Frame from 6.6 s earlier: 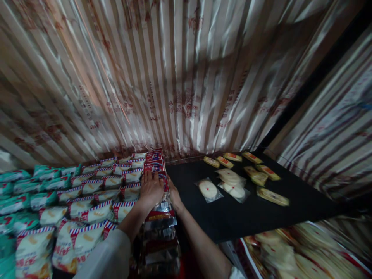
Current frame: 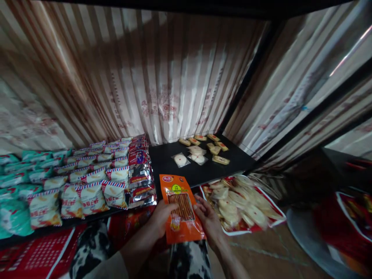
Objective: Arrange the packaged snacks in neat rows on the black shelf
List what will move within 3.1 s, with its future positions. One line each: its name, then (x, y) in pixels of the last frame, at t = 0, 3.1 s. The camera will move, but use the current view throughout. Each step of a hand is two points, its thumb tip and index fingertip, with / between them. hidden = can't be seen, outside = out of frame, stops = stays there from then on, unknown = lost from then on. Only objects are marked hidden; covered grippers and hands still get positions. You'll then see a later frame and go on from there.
orange snack stick packet: (181, 208) (156, 149)
left hand: (181, 206)/(182, 200) (170, 219)/(169, 217)
right hand: (194, 205)/(194, 197) (169, 211)/(168, 206)

